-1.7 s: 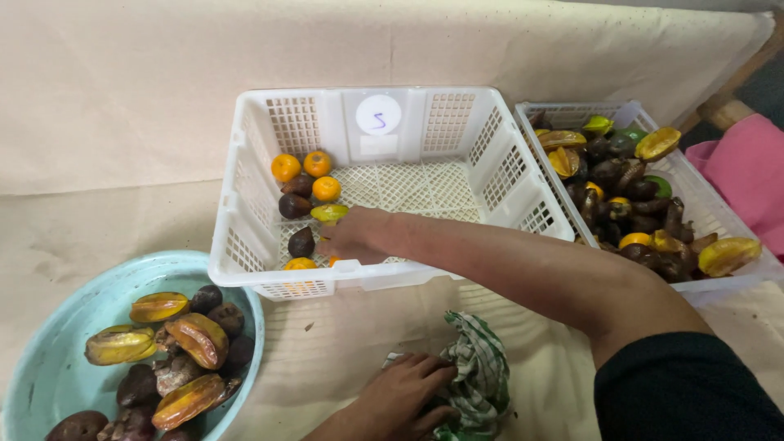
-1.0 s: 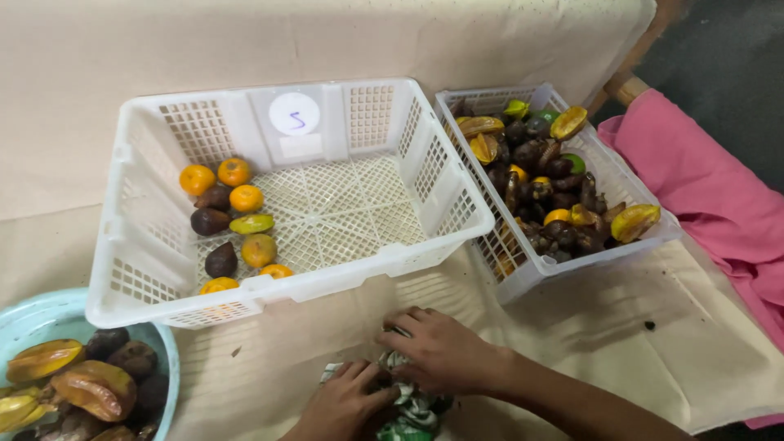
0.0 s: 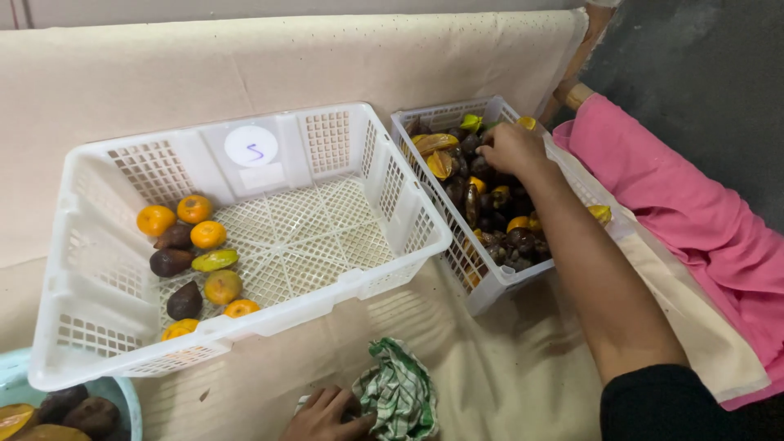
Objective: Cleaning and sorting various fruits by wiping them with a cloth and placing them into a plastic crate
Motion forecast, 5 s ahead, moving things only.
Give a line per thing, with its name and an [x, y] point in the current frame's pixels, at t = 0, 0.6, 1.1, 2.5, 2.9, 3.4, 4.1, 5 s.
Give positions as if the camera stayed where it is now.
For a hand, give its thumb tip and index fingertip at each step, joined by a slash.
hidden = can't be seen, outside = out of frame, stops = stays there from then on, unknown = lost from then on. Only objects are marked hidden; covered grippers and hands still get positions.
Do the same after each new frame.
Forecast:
dark purple mangosteen: hidden hidden [456, 196] [343, 386] [345, 388] [344, 376] [338, 386] [326, 371]
left hand: [366, 426]/[375, 414] [365, 427]/[375, 413] [370, 433]/[377, 400] [358, 414]/[327, 362] [343, 403]/[334, 376] [341, 398]/[336, 358] [350, 408]/[320, 373] [315, 385]/[319, 356]
right hand: [479, 152]/[487, 147] [481, 166]/[493, 151] [467, 221]/[473, 183] [359, 405]/[347, 363] [358, 402]/[337, 353] [351, 403]/[349, 349] [349, 406]/[344, 352] [382, 354]/[386, 324]

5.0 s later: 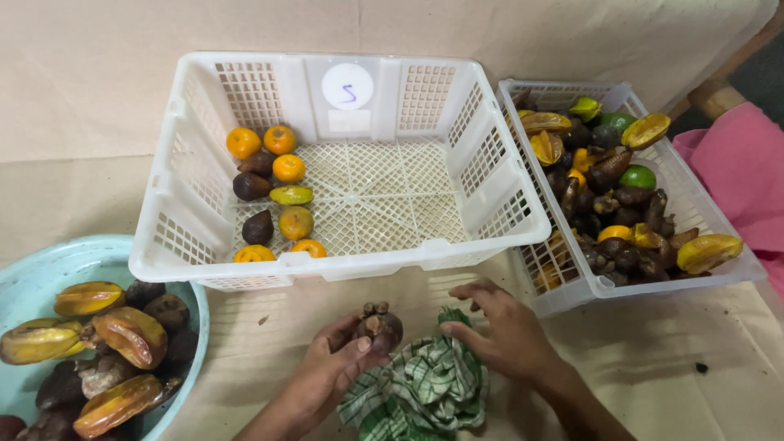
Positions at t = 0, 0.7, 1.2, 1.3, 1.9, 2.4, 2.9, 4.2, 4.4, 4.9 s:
dark purple mangosteen: [379, 331] [384, 343] [388, 348] [387, 347] [389, 347] [390, 352] [394, 351] [398, 350] [392, 340] [404, 349]
green and white checked cloth: [416, 386] [427, 382] [424, 388] [423, 388] [423, 393] [434, 384] [432, 389] [447, 376] [437, 394] [444, 379]
left hand: [369, 342]/[372, 314] [371, 339]/[391, 303] [398, 365]/[396, 307] [398, 368]/[398, 315] [400, 371]/[388, 315] [404, 379]/[391, 316] [384, 367]/[396, 315] [389, 363]/[399, 316] [383, 355]/[392, 315] [398, 363]/[402, 322]
right hand: [441, 330]/[447, 301] [448, 330]/[467, 328] [422, 356]/[418, 340] [418, 353]/[416, 340] [426, 358]/[411, 346] [433, 358]/[419, 348] [414, 407]/[394, 392] [427, 342]/[425, 341] [417, 371]/[411, 363] [431, 335]/[433, 337]

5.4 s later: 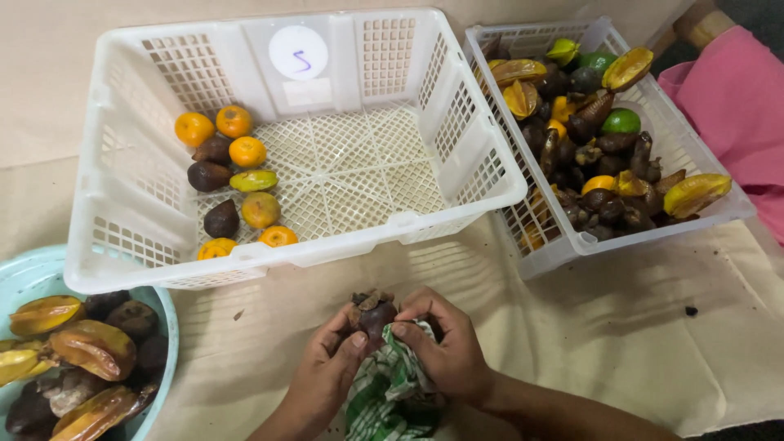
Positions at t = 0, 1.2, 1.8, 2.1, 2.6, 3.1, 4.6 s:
dark purple mangosteen: [374, 316] [373, 316] [373, 317] [379, 330] [381, 322] [381, 326] [373, 343]
left hand: [365, 335]/[379, 303] [362, 335]/[372, 309] [360, 333]/[368, 307] [375, 349]/[379, 313] [373, 349]/[379, 306] [372, 355]/[384, 303] [352, 338]/[380, 315]
right hand: [398, 323]/[402, 324] [385, 362]/[376, 348] [395, 374]/[380, 346] [397, 336]/[394, 329] [401, 360]/[387, 353] [404, 366]/[391, 352] [406, 352]/[398, 350]

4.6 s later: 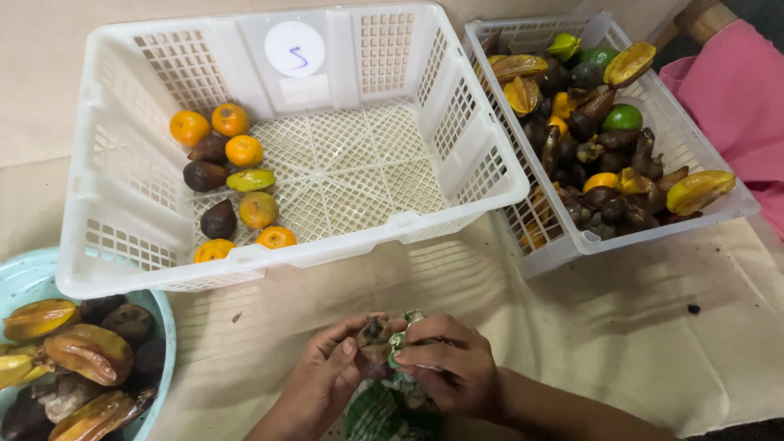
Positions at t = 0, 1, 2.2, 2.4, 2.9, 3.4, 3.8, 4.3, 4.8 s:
dark purple mangosteen: [375, 347] [379, 335] [376, 335] [374, 331] [377, 329] [375, 328] [372, 323] [372, 326] [368, 328]
left hand: [354, 342]/[382, 318] [364, 348]/[379, 306] [350, 331]/[374, 309] [349, 329]/[369, 304] [358, 338]/[364, 308] [362, 341]/[363, 310] [355, 337]/[354, 306] [356, 333]/[362, 306] [343, 324]/[386, 318]
right hand: [409, 357]/[401, 354] [404, 338]/[402, 329] [406, 337]/[401, 329] [400, 343]/[393, 336] [405, 328]/[400, 321] [405, 337]/[395, 329] [401, 378]/[377, 370] [397, 343]/[390, 325] [402, 365]/[384, 343]

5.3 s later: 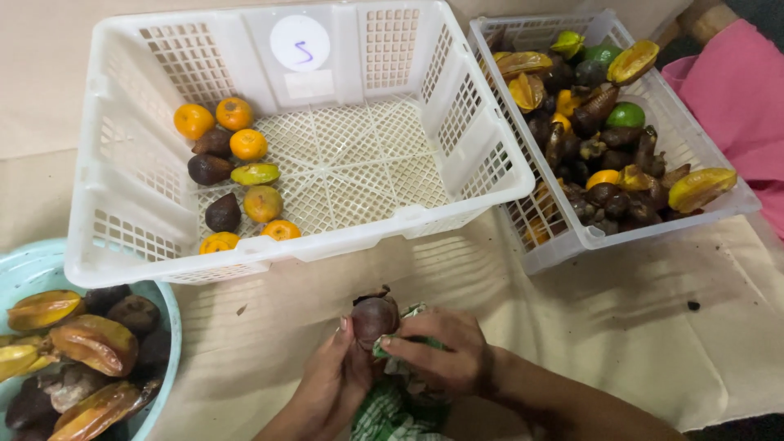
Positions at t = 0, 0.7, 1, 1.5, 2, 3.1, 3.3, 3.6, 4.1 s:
green and white checked cloth: [397, 399] [402, 392] [402, 390] [405, 384] [393, 390] [398, 391] stops
left hand: [345, 317]/[390, 303] [351, 317]/[392, 317] [357, 324]/[391, 310] [365, 342]/[377, 308] [368, 339]/[375, 310] [352, 324]/[387, 304] [349, 322]/[390, 301] [347, 317]/[387, 295] [350, 330]/[368, 292]
right hand: [403, 356]/[385, 343] [412, 343]/[399, 336] [407, 335]/[398, 326] [414, 324]/[409, 318] [414, 332]/[409, 329] [406, 337]/[398, 332] [409, 331]/[405, 324] [410, 332]/[400, 328] [408, 354]/[391, 345]

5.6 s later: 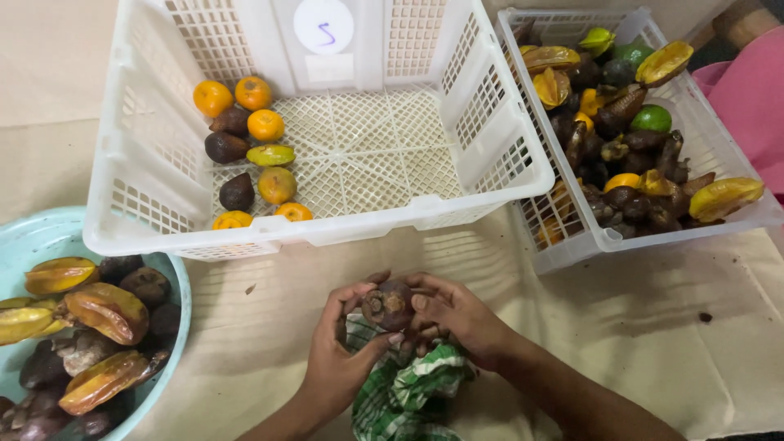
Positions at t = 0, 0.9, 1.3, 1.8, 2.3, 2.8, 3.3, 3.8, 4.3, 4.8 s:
dark purple mangosteen: [390, 305] [387, 298] [397, 295] [390, 299] [397, 300] [387, 308] [363, 300] [276, 186] [259, 212] [248, 176]
left hand: [398, 334]/[372, 290] [387, 326]/[369, 275] [380, 319]/[366, 272] [383, 323]/[371, 279] [386, 331]/[376, 274] [378, 334]/[378, 279] [382, 345]/[329, 268] [420, 386]/[437, 373] [424, 402]/[443, 371] [429, 402]/[444, 366]
right hand: [412, 300]/[392, 284] [408, 317]/[400, 270] [404, 323]/[403, 272] [395, 337]/[408, 285] [406, 327]/[405, 277] [395, 341]/[401, 285] [388, 310]/[383, 280] [268, 185]/[266, 168] [249, 219]/[255, 203] [248, 173]/[250, 159]

